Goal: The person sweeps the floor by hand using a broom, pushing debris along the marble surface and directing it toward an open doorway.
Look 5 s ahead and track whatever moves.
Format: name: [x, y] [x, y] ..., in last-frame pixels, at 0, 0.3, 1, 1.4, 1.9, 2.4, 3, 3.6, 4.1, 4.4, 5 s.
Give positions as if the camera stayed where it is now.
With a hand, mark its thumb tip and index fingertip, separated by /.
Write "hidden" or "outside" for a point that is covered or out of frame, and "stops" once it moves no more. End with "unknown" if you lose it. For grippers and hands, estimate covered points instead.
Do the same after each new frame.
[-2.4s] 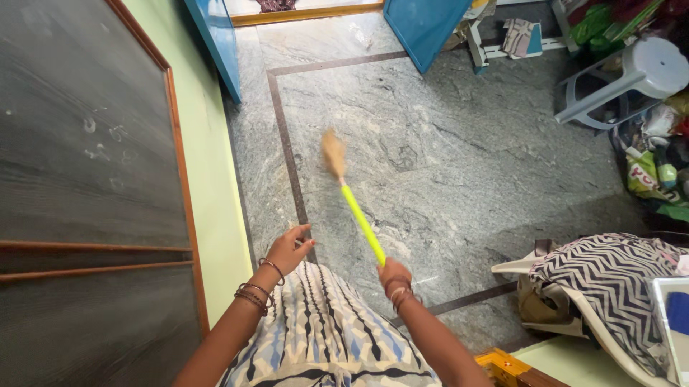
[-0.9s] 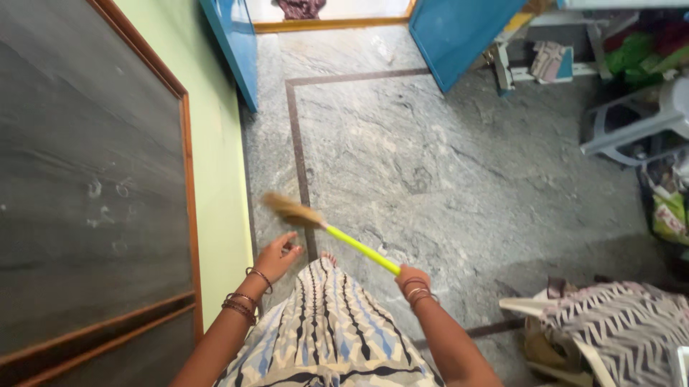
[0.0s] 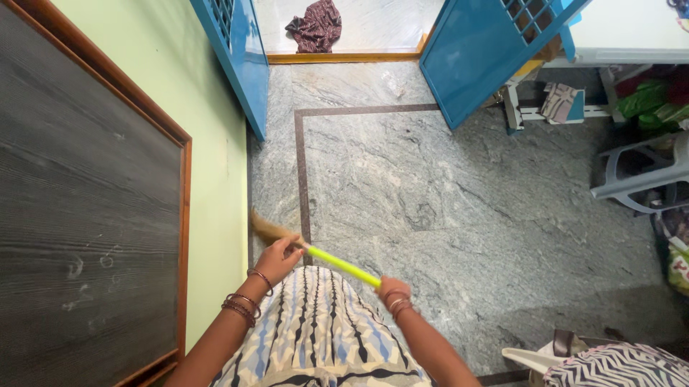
grass broom with neon yellow handle: [321, 255] [360, 204] [357, 264] [387, 242] [409, 308] outside outside outside outside [419, 357] outside
left hand: [301, 252]/[298, 236] [300, 251]/[296, 236] [321, 251]/[318, 236] [348, 269]/[348, 253] [395, 288]/[399, 270] [437, 342]/[445, 327] [425, 373]/[435, 359] [419, 373]/[429, 361] [421, 386]/[430, 372] [423, 373]/[432, 359] [434, 347]/[440, 331]
right hand: [371, 289]/[381, 284] [385, 255]/[396, 255] [420, 312]/[425, 306] [407, 331]/[414, 329] [442, 381]/[439, 386] outside outside outside outside outside outside

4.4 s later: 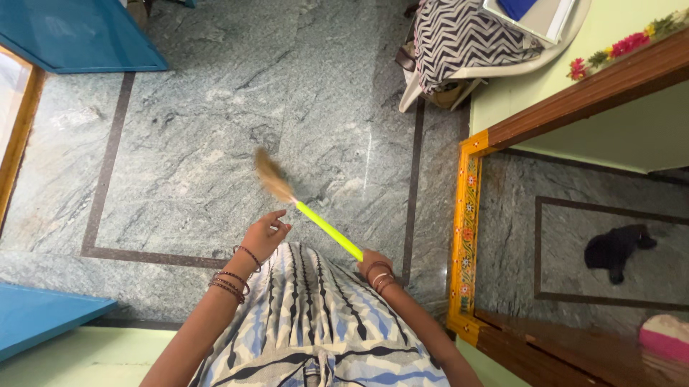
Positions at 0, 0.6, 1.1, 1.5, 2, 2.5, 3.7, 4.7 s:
grass broom with neon yellow handle: [309, 213] [389, 184] [285, 163] [365, 117] [326, 132] [334, 96] [337, 85] [236, 86]
left hand: [287, 228]/[284, 213] [270, 211]/[264, 198] [264, 180]/[259, 168] [272, 165]/[265, 154] [277, 159]/[269, 149] [274, 155]/[266, 146] [255, 149]/[250, 150] [170, 157]/[163, 152]
right hand: [358, 265]/[365, 261] [405, 230]/[417, 230] [343, 201]/[350, 196] [396, 166]/[407, 164] [368, 168]/[372, 166] [389, 138]/[400, 135] [372, 124]/[385, 121] [290, 117]/[304, 114]

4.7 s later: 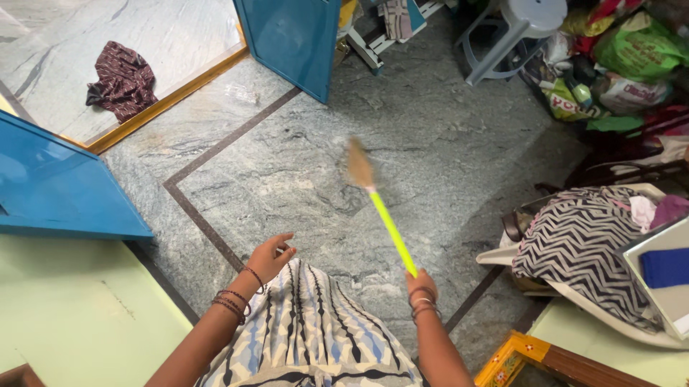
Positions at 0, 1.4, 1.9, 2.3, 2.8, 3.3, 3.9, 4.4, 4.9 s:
grass broom with neon yellow handle: [380, 206] [314, 208] [278, 184] [320, 258] [301, 233] [293, 282] [321, 304] [264, 260] [290, 329]
left hand: [294, 250]/[291, 235] [196, 242]/[194, 229] [213, 263]/[209, 251] [239, 289]/[232, 276] [256, 325]/[246, 310] [256, 349]/[245, 336] [250, 364]/[239, 350] [256, 364]/[244, 352] [255, 368]/[243, 354]
right hand: [404, 269]/[416, 272] [323, 252]/[335, 252] [325, 236]/[338, 229] [343, 296]/[353, 295] [357, 281]/[364, 269] [329, 309]/[338, 311] [374, 336]/[380, 331] [333, 317]/[335, 305] [362, 310]/[361, 304]

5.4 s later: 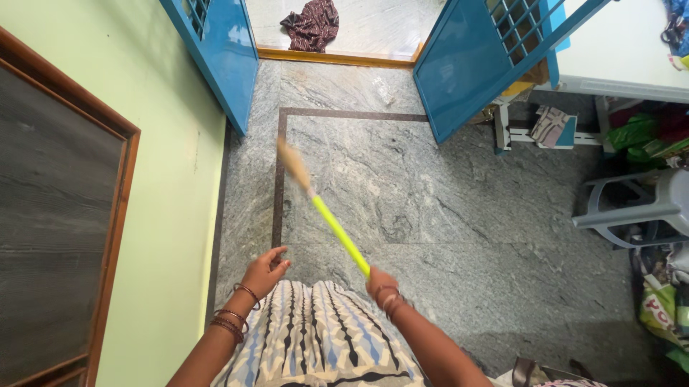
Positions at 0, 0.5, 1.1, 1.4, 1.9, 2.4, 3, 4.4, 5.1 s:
grass broom with neon yellow handle: [323, 209] [338, 252] [318, 245] [371, 240] [306, 212] [307, 179] [256, 192] [301, 74] [294, 71]
left hand: [287, 263]/[285, 250] [291, 258]/[288, 243] [285, 246]/[283, 233] [285, 242]/[284, 228] [280, 232]/[279, 219] [257, 191]/[257, 180] [250, 154]/[250, 145] [242, 86]/[242, 79] [250, 76]/[248, 71]
right hand: [368, 280]/[371, 276] [401, 298]/[403, 292] [380, 297]/[389, 290] [437, 268]/[440, 267] [351, 282]/[360, 280] [342, 231]/[352, 227] [308, 220]/[315, 222] [320, 119]/[330, 120] [320, 113]/[329, 115]

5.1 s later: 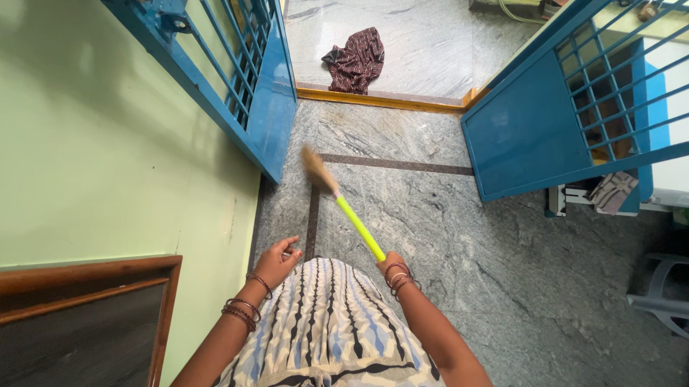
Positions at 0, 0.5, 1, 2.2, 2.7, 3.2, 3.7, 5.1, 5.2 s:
grass broom with neon yellow handle: [344, 206] [332, 255] [387, 248] [440, 306] outside [418, 292] [419, 384] [409, 315] [422, 328]
left hand: [299, 253]/[296, 238] [314, 257]/[312, 241] [340, 278]/[342, 261] [387, 332]/[394, 315] [374, 323]/[382, 307] [371, 318]/[377, 302] [371, 320]/[377, 305] [364, 330]/[371, 314] [363, 328]/[369, 312]
right hand: [374, 264]/[384, 261] [385, 311]/[391, 306] [413, 350]/[421, 349] [413, 381]/[419, 386] outside [389, 364]/[396, 371] outside outside outside

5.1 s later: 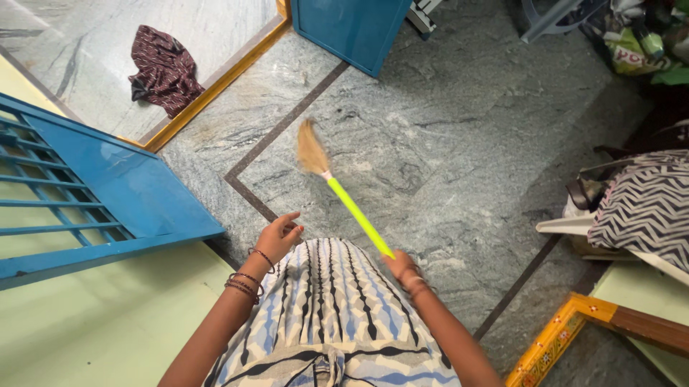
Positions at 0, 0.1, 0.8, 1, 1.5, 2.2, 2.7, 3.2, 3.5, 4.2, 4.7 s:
grass broom with neon yellow handle: [337, 189] [354, 188] [348, 167] [377, 168] [346, 120] [316, 48] [266, 19] [282, 8] [255, 5] [271, 22] [247, 53]
left hand: [301, 229]/[298, 215] [300, 230]/[297, 215] [294, 217]/[290, 203] [287, 211]/[284, 198] [259, 175]/[254, 165] [246, 121]/[240, 115] [238, 128]/[233, 125] [229, 124]/[225, 121] [227, 130]/[223, 128] stops
right hand: [377, 252]/[386, 255] [399, 261]/[410, 261] [395, 236]/[405, 232] [407, 240]/[418, 236] [364, 172]/[370, 171] [330, 85]/[341, 88] [305, 56]/[310, 57] [309, 45]/[320, 44] [290, 40]/[299, 38] [298, 57]/[309, 56] [313, 74]/[318, 69]

